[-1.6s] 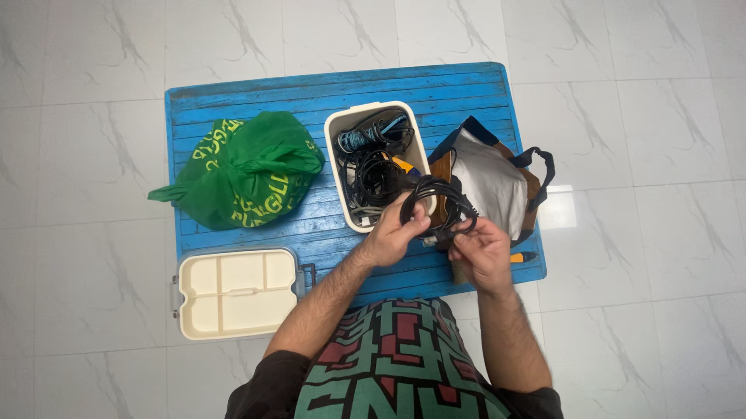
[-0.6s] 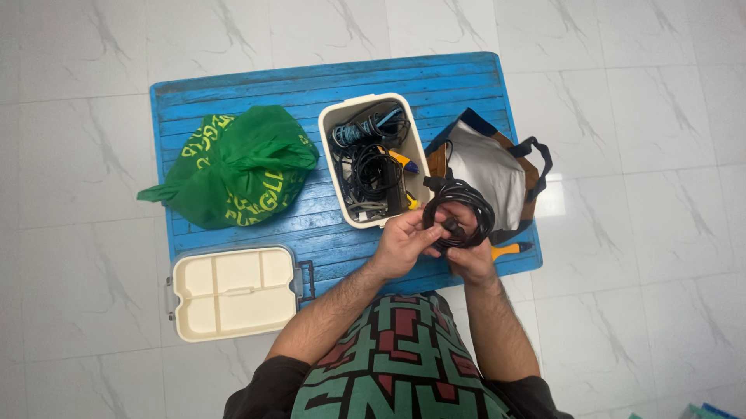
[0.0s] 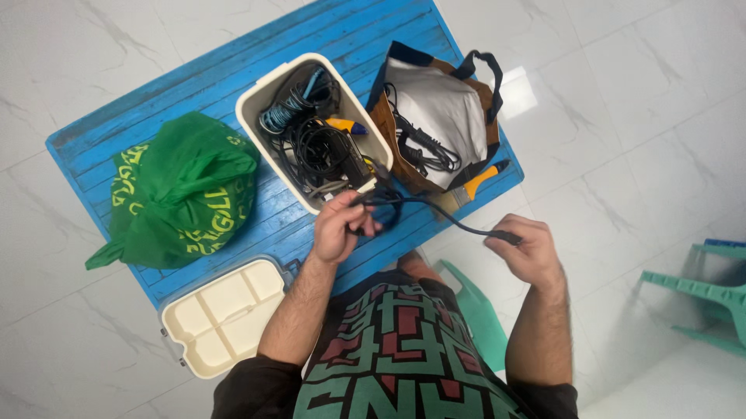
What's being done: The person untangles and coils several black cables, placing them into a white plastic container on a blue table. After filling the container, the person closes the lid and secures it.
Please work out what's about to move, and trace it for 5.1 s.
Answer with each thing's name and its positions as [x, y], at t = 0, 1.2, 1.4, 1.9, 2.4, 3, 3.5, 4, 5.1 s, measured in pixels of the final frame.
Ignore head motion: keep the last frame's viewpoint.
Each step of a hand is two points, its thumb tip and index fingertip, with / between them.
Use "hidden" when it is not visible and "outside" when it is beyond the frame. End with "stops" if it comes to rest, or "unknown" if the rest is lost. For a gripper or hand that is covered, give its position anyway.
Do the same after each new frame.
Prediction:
black power cable: [394, 205] [419, 246] [405, 232] [360, 196] [325, 243] [388, 216] [361, 221] [343, 220] [347, 217]
left hand: [357, 206]/[368, 206] [399, 244]/[409, 228] [359, 222]/[350, 199] [277, 252]/[294, 261] [188, 261]/[221, 247] [314, 277]/[316, 268] [350, 221]/[351, 215] [358, 236]/[335, 207] [308, 201]/[321, 196]
right hand: [489, 241]/[491, 237] [428, 255]/[419, 238] [425, 245]/[423, 235] [399, 170]/[391, 162] [374, 235]/[364, 223] [417, 192]/[413, 179] [380, 219]/[378, 200] [374, 211]/[369, 194] [439, 243]/[436, 221]

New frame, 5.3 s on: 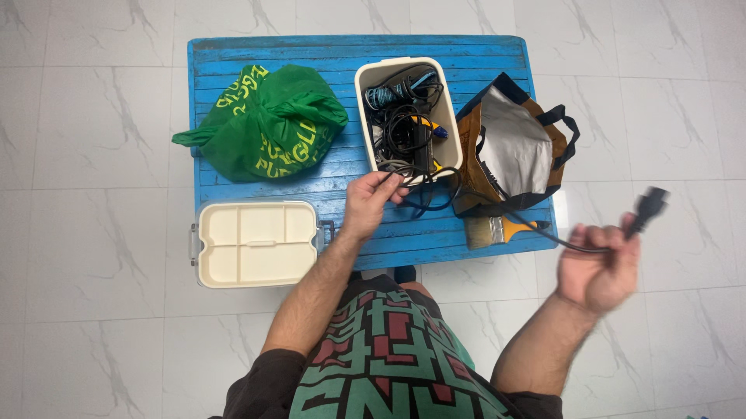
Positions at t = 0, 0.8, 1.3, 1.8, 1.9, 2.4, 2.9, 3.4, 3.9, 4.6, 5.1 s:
black power cable: [441, 193] [481, 216] [482, 209] [462, 218] [467, 221] [494, 213] [491, 223] [511, 253] [498, 260] [519, 182] [472, 224]
left hand: [395, 179]/[403, 181] [486, 210]/[492, 203] [439, 193]/[445, 171] [435, 162]/[428, 173] [451, 171]/[440, 185] [447, 156]/[433, 172] [460, 184]/[461, 189] [553, 234]/[543, 223] [530, 203]/[519, 217] [540, 200]/[528, 218] [487, 150]/[489, 169]
right hand: [634, 242]/[626, 226] [470, 228]/[499, 187] [567, 215]/[551, 215] [591, 246]/[603, 218] [509, 259]/[550, 228] [608, 204]/[579, 207] [651, 254]/[628, 242] [510, 231]/[501, 230] [480, 244]/[474, 236] [487, 211]/[499, 197] [472, 215]/[468, 205]

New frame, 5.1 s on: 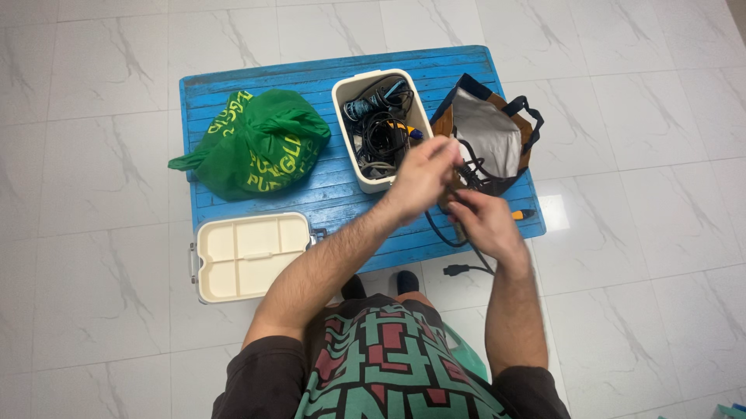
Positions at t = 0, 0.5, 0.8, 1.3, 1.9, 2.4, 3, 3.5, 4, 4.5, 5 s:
black power cable: [455, 215] [485, 203] [487, 185] [472, 210] [486, 203] [497, 182] [427, 236] [416, 211] [419, 224] [415, 195] [409, 225]
left hand: [454, 141]/[460, 159] [402, 109]/[418, 122] [432, 124]/[442, 139] [514, 298]/[493, 278] [445, 195]/[430, 203] [384, 177]/[378, 188] [431, 180]/[433, 201] [356, 186]/[372, 203] [428, 216]/[420, 226] [369, 183]/[377, 204] [407, 175]/[412, 184]
right hand: [456, 208]/[451, 200] [664, 293]/[636, 260] [587, 267]/[580, 264] [509, 210]/[489, 202] [554, 199]/[541, 187] [623, 173]/[622, 166] [452, 220]/[491, 168] [442, 211]/[438, 197] [435, 235]/[434, 223] [500, 175]/[501, 159] [418, 226]/[413, 213]

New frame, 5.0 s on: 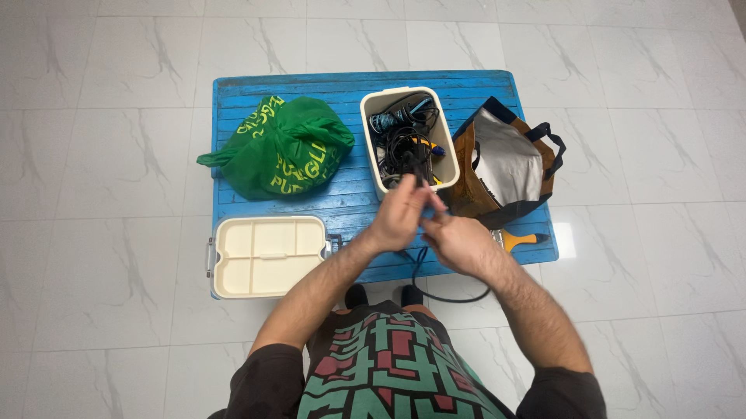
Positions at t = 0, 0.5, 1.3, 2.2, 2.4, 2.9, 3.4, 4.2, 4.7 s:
black power cable: [422, 239] [432, 209] [401, 184] [437, 211] [436, 215] [411, 210] [422, 213] [424, 183] [415, 184]
left hand: [425, 190]/[429, 198] [404, 193]/[401, 222] [356, 170]/[379, 188] [424, 187]/[429, 206] [403, 178]/[428, 204] [378, 169]/[381, 202] [398, 176]/[400, 206] [416, 170]/[404, 142] [385, 154]/[403, 158]
right hand: [430, 240]/[426, 227] [472, 209]/[472, 200] [446, 225]/[452, 211] [460, 206]/[448, 210] [474, 192]/[450, 206] [447, 229]/[446, 224] [452, 194]/[431, 202] [424, 211]/[423, 198] [449, 198]/[477, 177]

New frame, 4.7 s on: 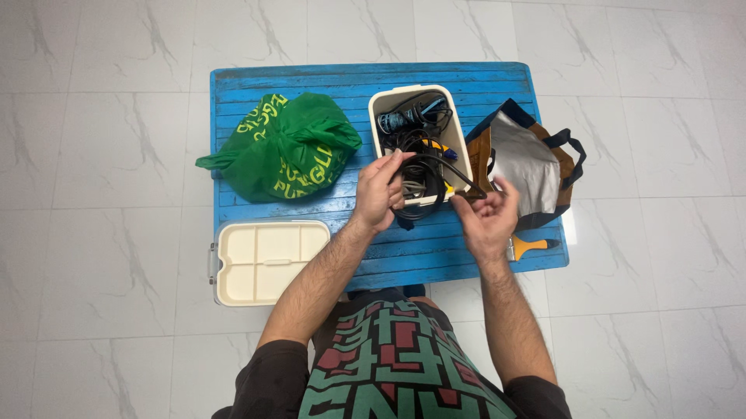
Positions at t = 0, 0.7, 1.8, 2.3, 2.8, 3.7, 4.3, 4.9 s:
black power cable: [424, 186] [426, 208] [412, 170] [403, 170] [434, 189] [415, 175] [428, 186] [466, 186]
left hand: [394, 155]/[413, 159] [406, 175]/[424, 180] [389, 159]/[385, 142] [366, 135]/[374, 137] [394, 165]/[403, 166] [374, 151]/[383, 154] [391, 154]/[405, 153] [421, 224]/[420, 222]
right hand: [459, 200]/[489, 179] [485, 176]/[464, 182] [424, 245]/[415, 225] [456, 248]/[460, 233] [412, 211]/[412, 203] [446, 212]/[445, 204] [431, 220]/[443, 174] [489, 192]/[472, 193]

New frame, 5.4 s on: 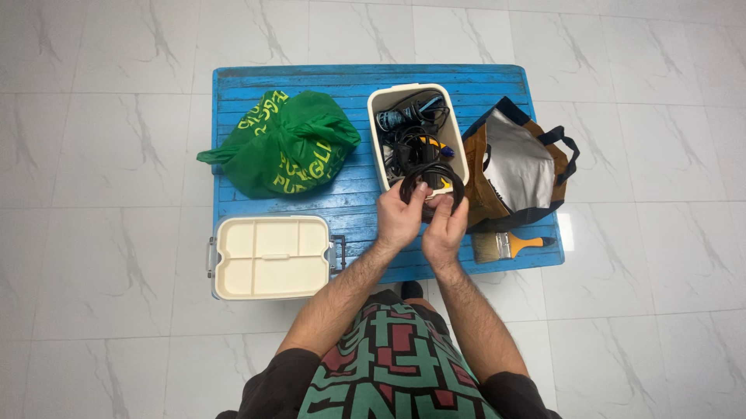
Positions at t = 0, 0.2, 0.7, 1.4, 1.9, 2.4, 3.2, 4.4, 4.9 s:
black power cable: [432, 186] [431, 187] [433, 205] [412, 216] [398, 214] [411, 205] [426, 223] [413, 213] [375, 132]
left hand: [426, 184]/[426, 184] [423, 185]/[422, 184] [440, 213]/[420, 222] [424, 218]/[412, 234] [408, 181]/[393, 202] [414, 177]/[400, 193] [424, 192]/[418, 218] [403, 199]/[410, 192] [369, 151]/[347, 138]
right hand: [448, 197]/[440, 197] [444, 196]/[474, 198] [434, 209]/[439, 196] [402, 223]/[411, 210] [401, 227]/[408, 218] [412, 216]/[414, 209] [427, 237]/[431, 226] [433, 178]/[411, 183] [381, 123]/[389, 119]

